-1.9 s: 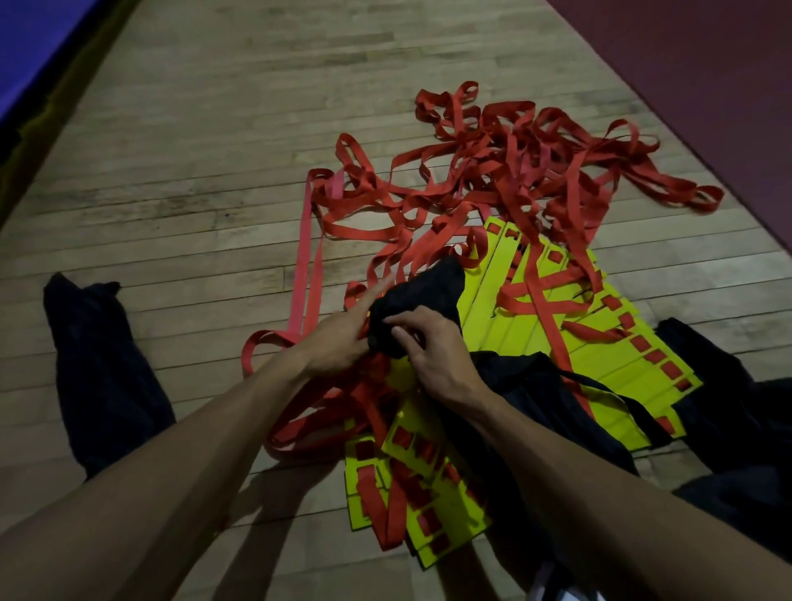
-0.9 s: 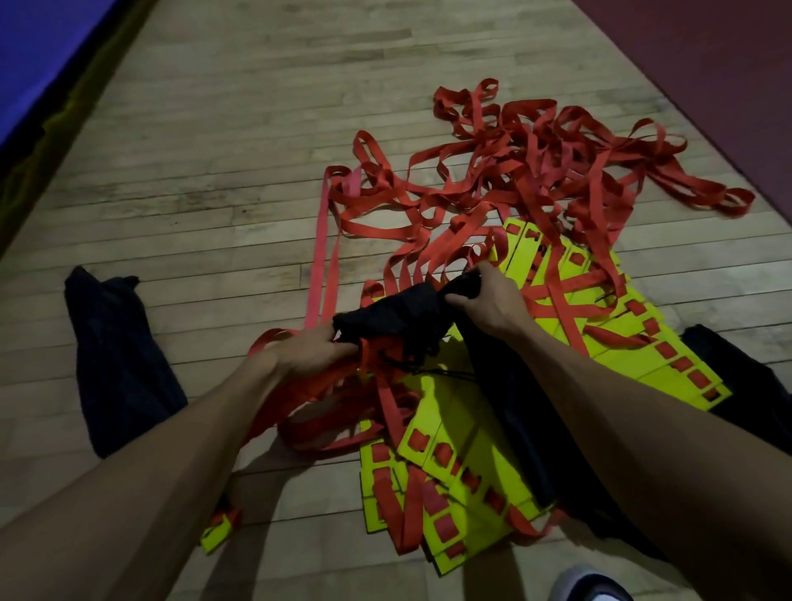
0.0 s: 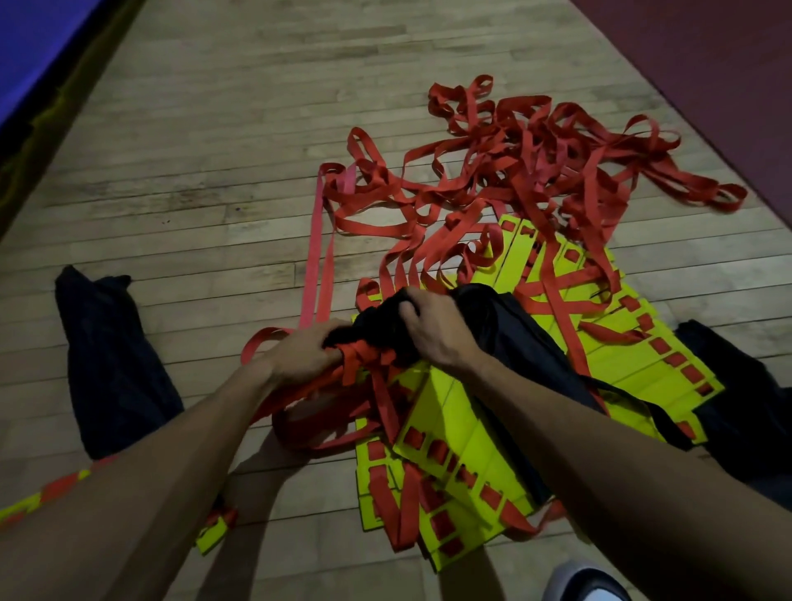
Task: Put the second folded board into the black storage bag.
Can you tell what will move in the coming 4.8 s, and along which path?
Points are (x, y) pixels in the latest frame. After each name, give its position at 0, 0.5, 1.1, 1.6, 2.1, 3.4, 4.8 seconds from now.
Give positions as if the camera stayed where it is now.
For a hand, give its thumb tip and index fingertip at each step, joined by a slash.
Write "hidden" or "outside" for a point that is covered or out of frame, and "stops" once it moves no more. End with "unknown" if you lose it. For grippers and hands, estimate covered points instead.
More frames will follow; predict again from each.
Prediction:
black drawstring storage bag: (489, 325) (483, 324) (486, 305) (471, 271) (466, 260) (447, 250) (433, 283)
yellow slat bundle wrapped in red straps: (272, 399) (310, 411) (376, 448) (388, 400) (390, 402) (416, 359) hidden
left hand: (348, 350)/(362, 330) (368, 356)/(373, 352) (411, 380)/(411, 350) (394, 312)/(399, 309) (395, 329)/(408, 330) (429, 314)/(438, 302) (428, 372)/(434, 361)
right hand: (403, 300)/(405, 315) (391, 339)/(388, 319) (421, 318)/(444, 330) (390, 339)/(417, 351) (410, 331)/(430, 341) (427, 317)/(439, 343) (423, 342)/(421, 330)

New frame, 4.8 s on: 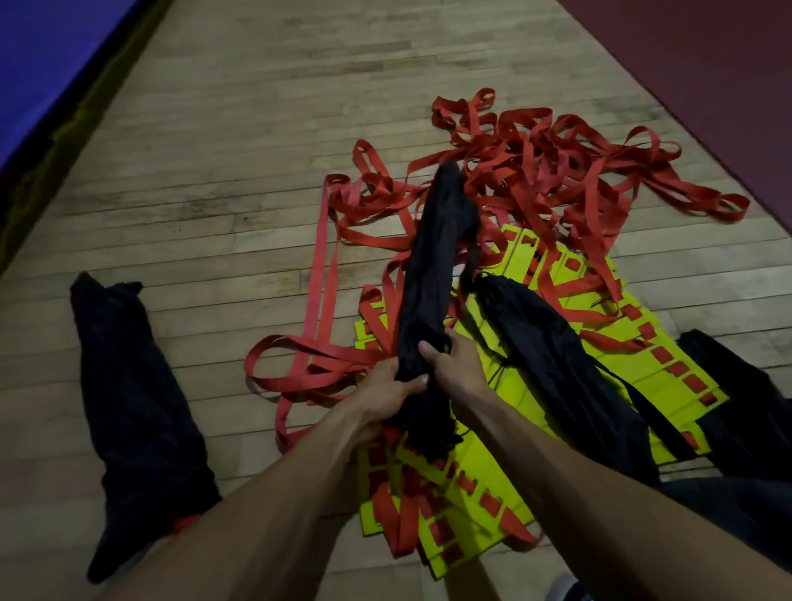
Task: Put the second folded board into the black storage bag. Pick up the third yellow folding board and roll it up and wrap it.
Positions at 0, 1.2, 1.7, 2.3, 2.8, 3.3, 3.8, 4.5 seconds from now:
black drawstring storage bag: (433, 291) (130, 379) (144, 400) stops
yellow folding slat ladder with red straps: (489, 384) (489, 384) (489, 384) (484, 370) (487, 383) (466, 377) (427, 380) (436, 377)
left hand: (426, 378)/(433, 367) (149, 453)/(106, 416) (278, 416)/(288, 409) (439, 403)/(450, 382) (467, 400)/(438, 369) (424, 408)/(418, 380) (429, 384)/(429, 391) (430, 416)/(436, 388)
right hand: (422, 348)/(420, 336) (167, 446)/(160, 440) (294, 416)/(294, 417) (485, 420)/(470, 415) (538, 431)/(533, 405) (498, 426)/(510, 415) (442, 379)/(433, 382) (451, 379)/(448, 387)

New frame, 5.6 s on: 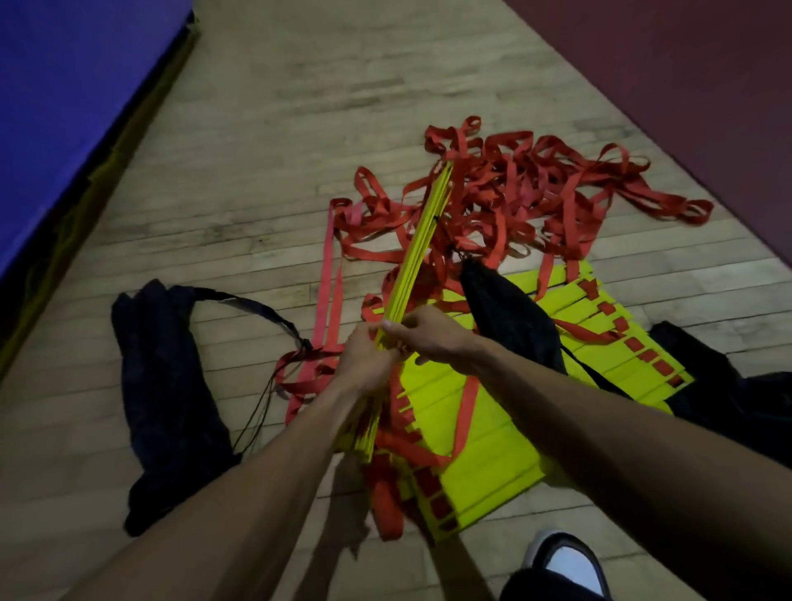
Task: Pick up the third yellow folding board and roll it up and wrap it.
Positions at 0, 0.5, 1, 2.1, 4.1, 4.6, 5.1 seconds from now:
yellow folding slat ladder with red straps: (401, 304) (374, 288) (343, 289) (385, 313) (350, 383) (333, 385) (323, 387)
left hand: (406, 351)/(403, 339) (398, 324)/(385, 313) (362, 326)/(360, 319) (414, 357)/(391, 323) (377, 373)/(387, 358) (362, 383)/(366, 378) (359, 398)/(361, 384)

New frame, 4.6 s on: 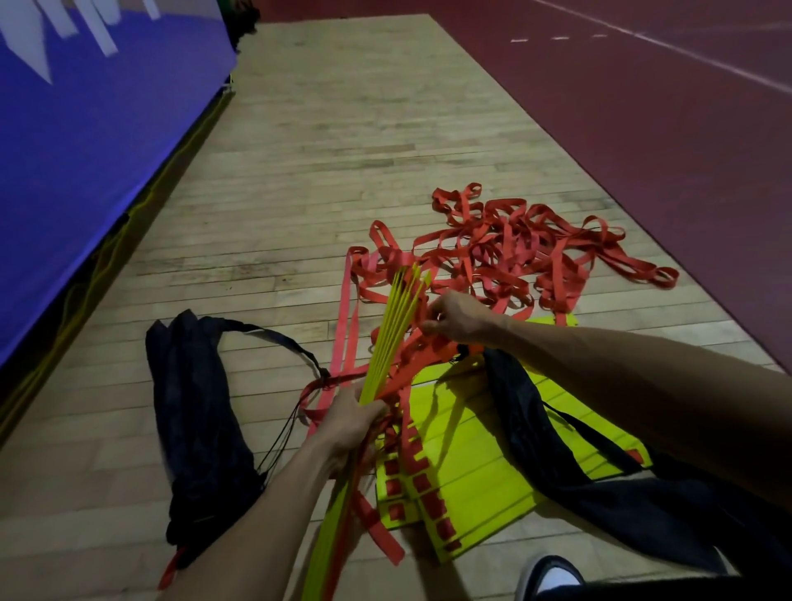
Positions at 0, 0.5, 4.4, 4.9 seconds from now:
right hand: (419, 322)/(428, 333) (424, 288)/(421, 278) unknown

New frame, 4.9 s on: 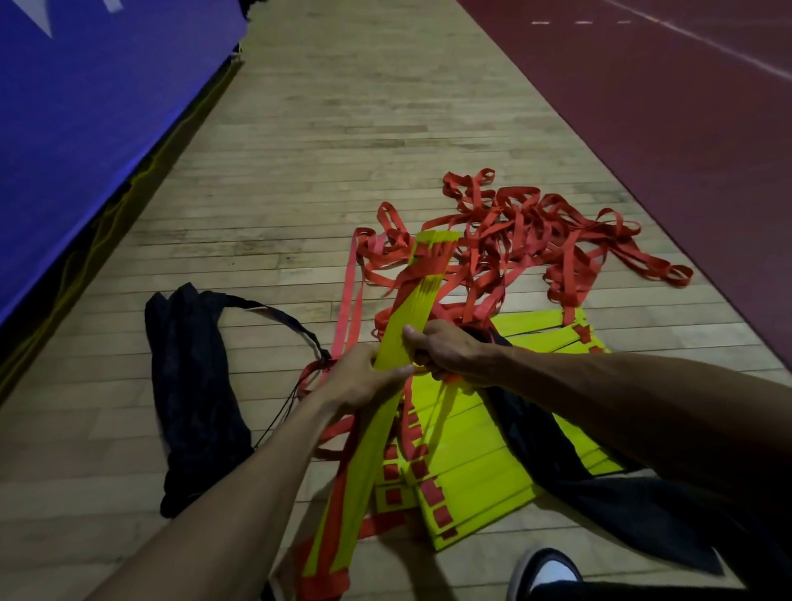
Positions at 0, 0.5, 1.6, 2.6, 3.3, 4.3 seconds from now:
yellow folding slat ladder with red straps: (384, 390) (391, 371) (387, 368) (387, 362) (390, 364) (406, 358)
left hand: (412, 366)/(404, 375) (402, 358)/(400, 330) (414, 354)/(417, 336) (410, 345)/(397, 341) (399, 338)/(401, 361) (430, 355)/(426, 363)
right hand: (402, 326)/(420, 357) (390, 305)/(400, 336) (371, 311)/(404, 331) (400, 297)/(422, 321) (388, 304)/(413, 329) (411, 278)/(428, 309)

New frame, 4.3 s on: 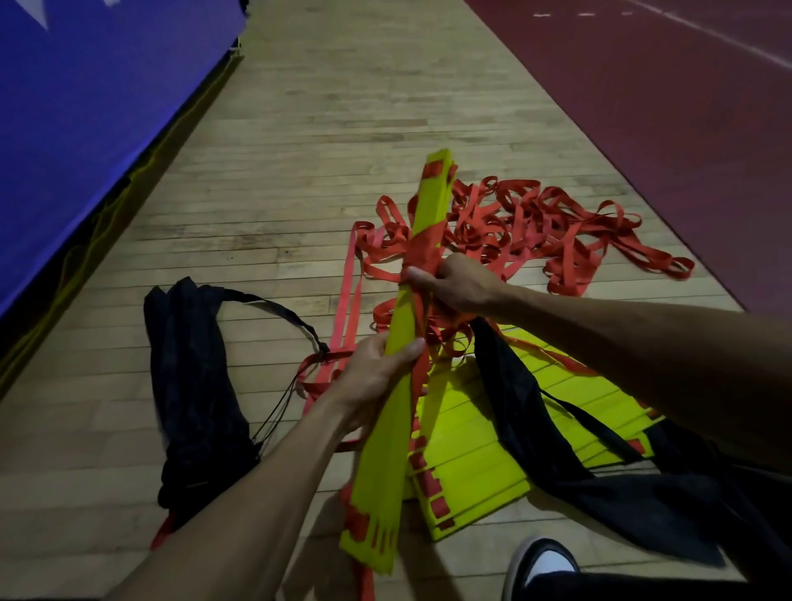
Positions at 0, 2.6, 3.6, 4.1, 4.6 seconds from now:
left hand: (426, 344)/(423, 352) (404, 334)/(400, 330) (408, 340)/(400, 345) (390, 312)/(420, 324) (418, 333)/(412, 338)
right hand: (407, 267)/(425, 299) (387, 312)/(407, 329) (393, 305)/(419, 325) (393, 301)/(420, 323) (390, 311)/(407, 329)

